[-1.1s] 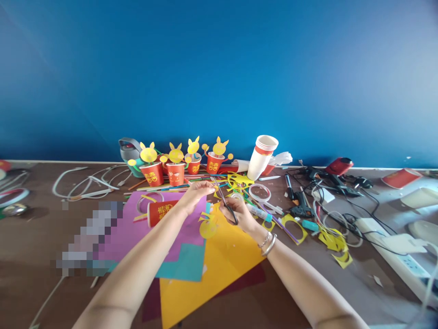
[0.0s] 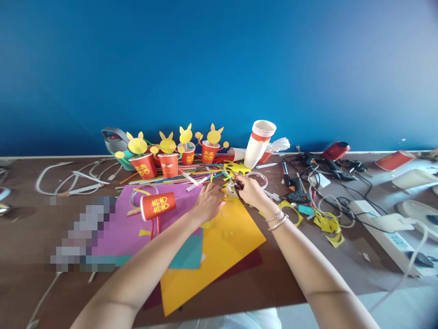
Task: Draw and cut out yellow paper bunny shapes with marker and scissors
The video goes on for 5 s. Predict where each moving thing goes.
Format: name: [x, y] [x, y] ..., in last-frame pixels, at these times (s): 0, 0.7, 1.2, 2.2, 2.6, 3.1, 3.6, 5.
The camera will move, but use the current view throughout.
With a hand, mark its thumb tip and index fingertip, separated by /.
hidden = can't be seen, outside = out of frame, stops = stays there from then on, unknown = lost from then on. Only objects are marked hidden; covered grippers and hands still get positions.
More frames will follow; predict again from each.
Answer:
black-handled scissors: [233, 181] [240, 180] [240, 180] [226, 189] stops
small yellow paper scrap: hidden [223, 182] [219, 180] [220, 174] stops
left hand: [224, 202]/[226, 199] [218, 185]/[219, 186] [222, 183]/[221, 183] [220, 183]/[217, 185] [222, 184]/[217, 189] [223, 185]/[219, 191] [221, 183]/[219, 186] [217, 180]/[215, 182]
right hand: [237, 188]/[231, 183] [232, 179]/[234, 179] [229, 183]/[233, 176] [216, 194]/[217, 191] [218, 192]/[220, 193] stops

